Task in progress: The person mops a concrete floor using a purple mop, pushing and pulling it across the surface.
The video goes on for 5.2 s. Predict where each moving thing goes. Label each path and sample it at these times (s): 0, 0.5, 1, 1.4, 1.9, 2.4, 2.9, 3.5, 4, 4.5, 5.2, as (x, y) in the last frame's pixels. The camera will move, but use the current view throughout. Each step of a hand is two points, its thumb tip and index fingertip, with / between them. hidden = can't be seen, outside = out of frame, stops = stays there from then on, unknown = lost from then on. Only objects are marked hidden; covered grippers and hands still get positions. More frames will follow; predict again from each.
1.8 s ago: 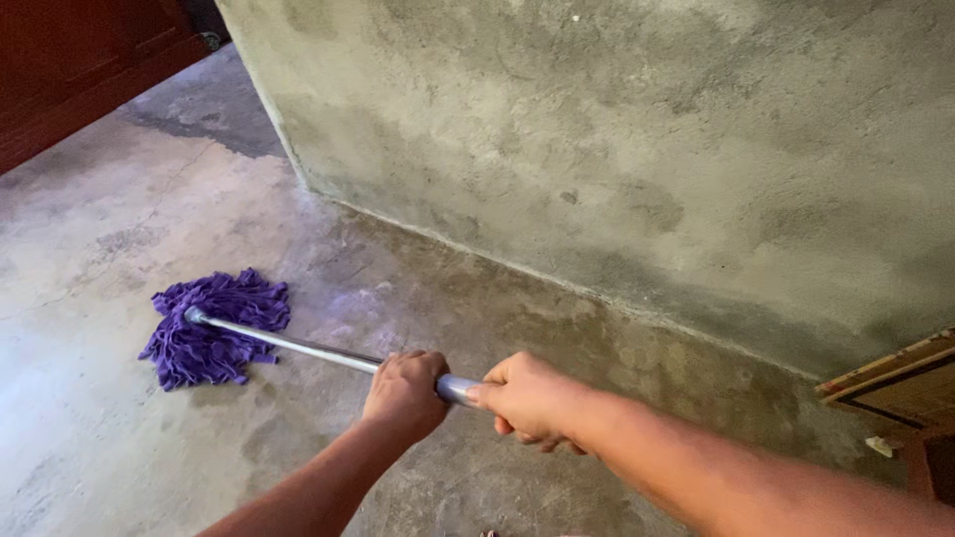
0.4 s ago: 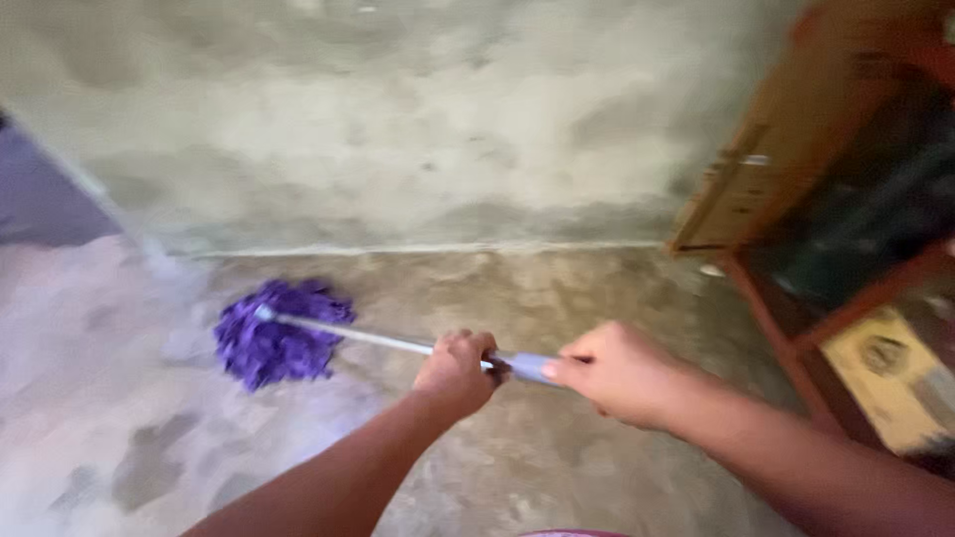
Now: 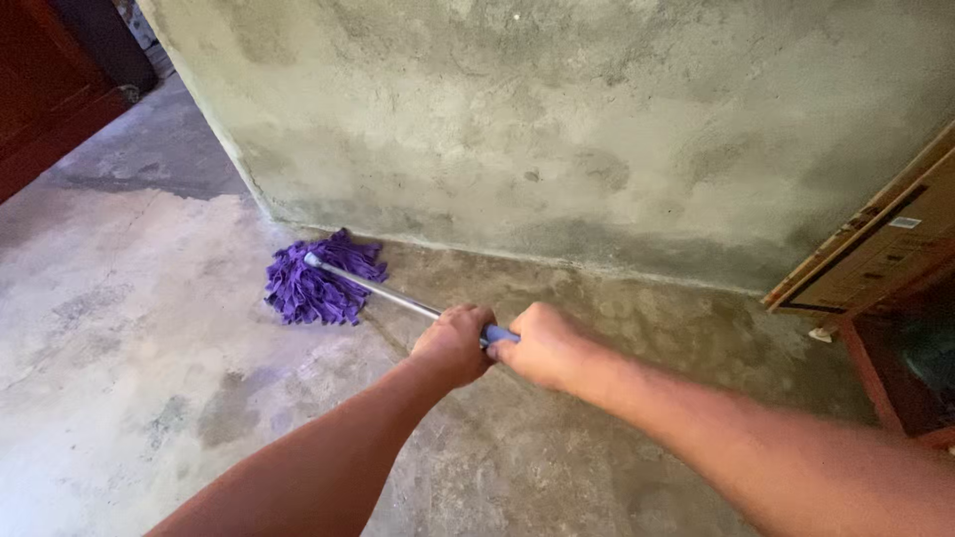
purple mop with metal handle: (340, 274) (382, 365) (506, 500) (385, 376) (289, 310) (388, 434) (424, 441) (215, 322) (315, 342) (530, 345) (317, 252)
left hand: (498, 353)/(490, 328) (720, 522)/(676, 466) outside (623, 446)/(603, 420) (488, 384)/(473, 360) outside/(790, 490) (819, 469)/(760, 421) (423, 396)/(413, 375) (614, 398)/(581, 367) (844, 282)/(801, 256) (490, 250)/(475, 244)
right hand: (490, 354)/(515, 361) (740, 509)/(734, 513) outside (638, 431)/(645, 451) (476, 381)/(507, 398) (869, 505)/(838, 499) (824, 375)/(824, 414) (412, 417)/(437, 404) (636, 393)/(619, 377) (872, 195)/(849, 231) (513, 198)/(538, 217)

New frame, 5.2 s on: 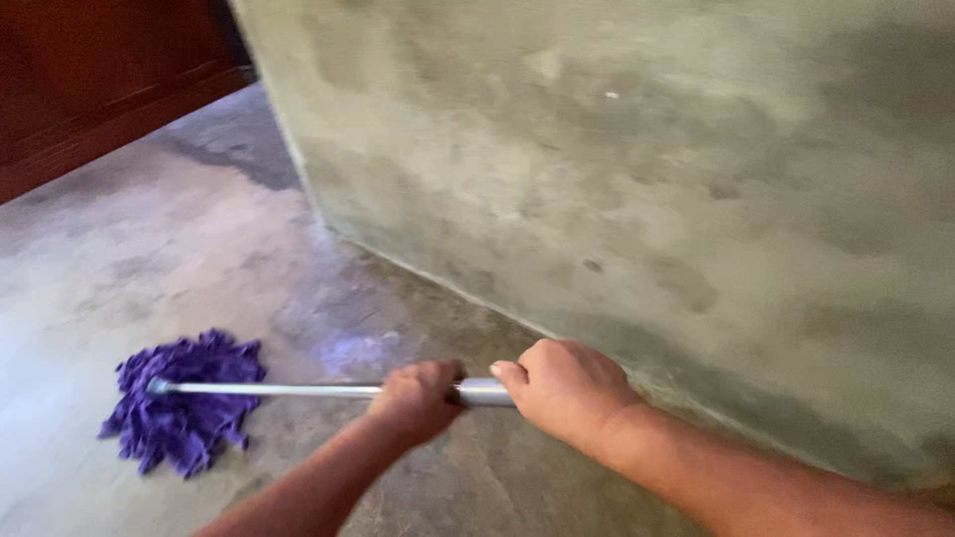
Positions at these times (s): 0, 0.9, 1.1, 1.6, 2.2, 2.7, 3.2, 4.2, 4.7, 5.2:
purple mop with metal handle: (216, 388) (348, 436) (358, 474) outside outside outside outside outside outside outside
left hand: (471, 401)/(456, 384) (630, 305)/(602, 289) (610, 315)/(583, 301) (258, 504)/(230, 513) outside (550, 267)/(513, 253) (348, 441)/(320, 423) (310, 532)/outside (573, 430)/(533, 413) outside
right hand: (502, 371)/(533, 401) (677, 190)/(718, 206) (649, 198)/(696, 210) (214, 504)/(278, 457) outside (516, 225)/(533, 226) (278, 444)/(348, 425) outside/(302, 536) (549, 379)/(578, 378) outside

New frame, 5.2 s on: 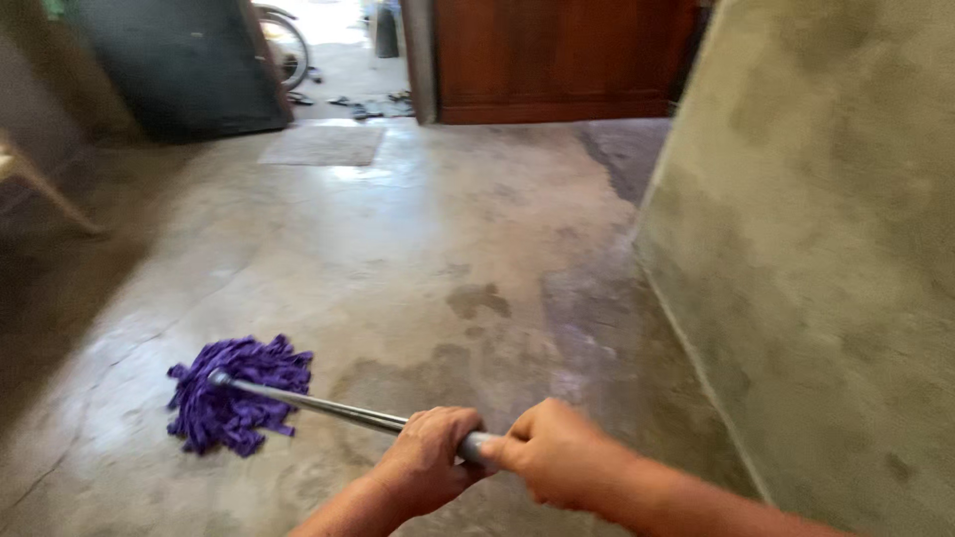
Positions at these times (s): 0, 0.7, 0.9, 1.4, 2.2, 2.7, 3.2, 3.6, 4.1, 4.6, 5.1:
purple mop with metal handle: (266, 392) (276, 419) (400, 486) outside (107, 443) (323, 452) (612, 445) (441, 343) (355, 301) (571, 463) outside
left hand: (490, 467)/(472, 447) (602, 528)/(570, 501) outside/(791, 514) outside (339, 499)/(326, 457) (536, 454)/(536, 423) outside/(784, 525) (581, 478)/(574, 415) (485, 461)/(494, 392) outside unknown
right hand: (477, 448)/(508, 478) (629, 518)/(634, 525) (893, 500)/(879, 516) outside (317, 501)/(359, 494) (690, 494)/(705, 487) outside (600, 476)/(625, 489) (494, 402)/(500, 412) outside unknown

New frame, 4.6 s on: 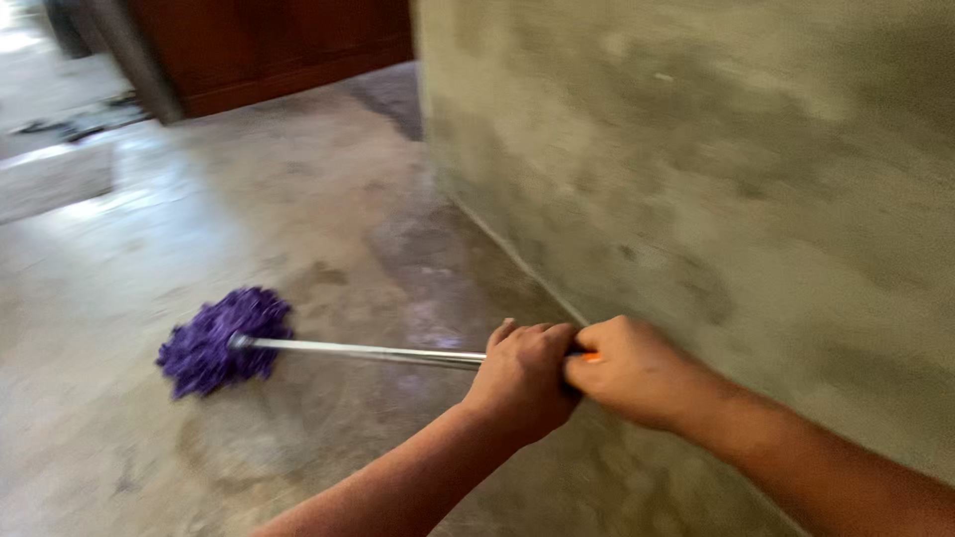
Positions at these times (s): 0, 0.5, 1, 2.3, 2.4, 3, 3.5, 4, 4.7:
purple mop with metal handle: (261, 343) (479, 412) (227, 341) (459, 469) (432, 456) (87, 375) (127, 383) (411, 484) (71, 413)
left hand: (575, 377)/(572, 352) outside/(927, 451) (492, 382)/(489, 356) outside outside/(888, 455) (356, 392)/(360, 383) (470, 411)/(459, 389) outside/(866, 428) (351, 371)/(348, 371)
right hand: (567, 364)/(585, 374) (942, 474)/outside (473, 370)/(490, 376) outside (921, 466)/outside (341, 388)/(360, 396) (448, 390)/(470, 415) (904, 379)/(933, 421) (344, 345)/(376, 377)

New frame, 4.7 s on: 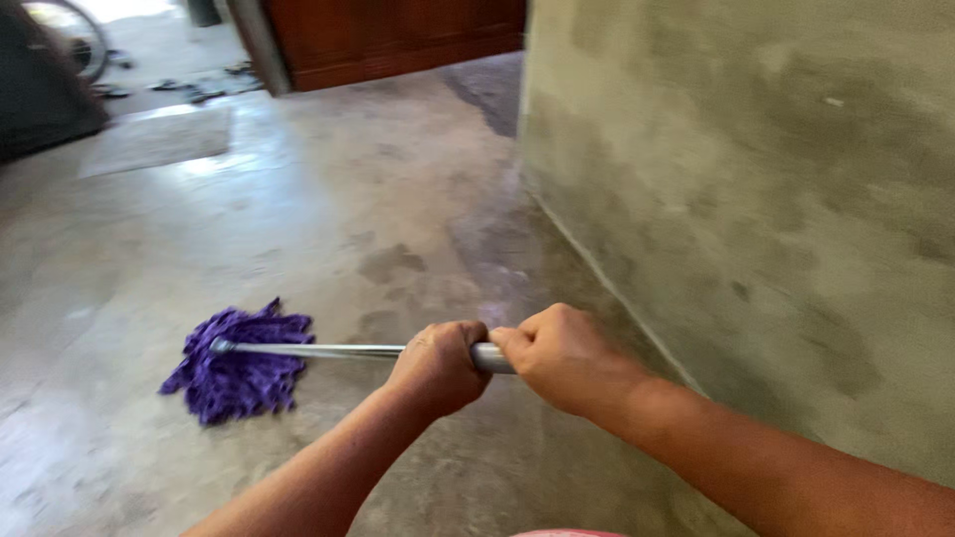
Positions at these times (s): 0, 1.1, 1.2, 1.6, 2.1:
purple mop with metal handle: (264, 349) (387, 421) (384, 422) (194, 452) (30, 478)
left hand: (484, 359)/(479, 358) (751, 307)/(713, 281) (742, 301)/(705, 275) (495, 336)/(478, 328) (307, 415)/(295, 412)
right hand: (500, 334)/(522, 371) (779, 232)/(793, 255) (758, 217)/(793, 241) (494, 285)/(533, 313) (276, 420)/(321, 430)

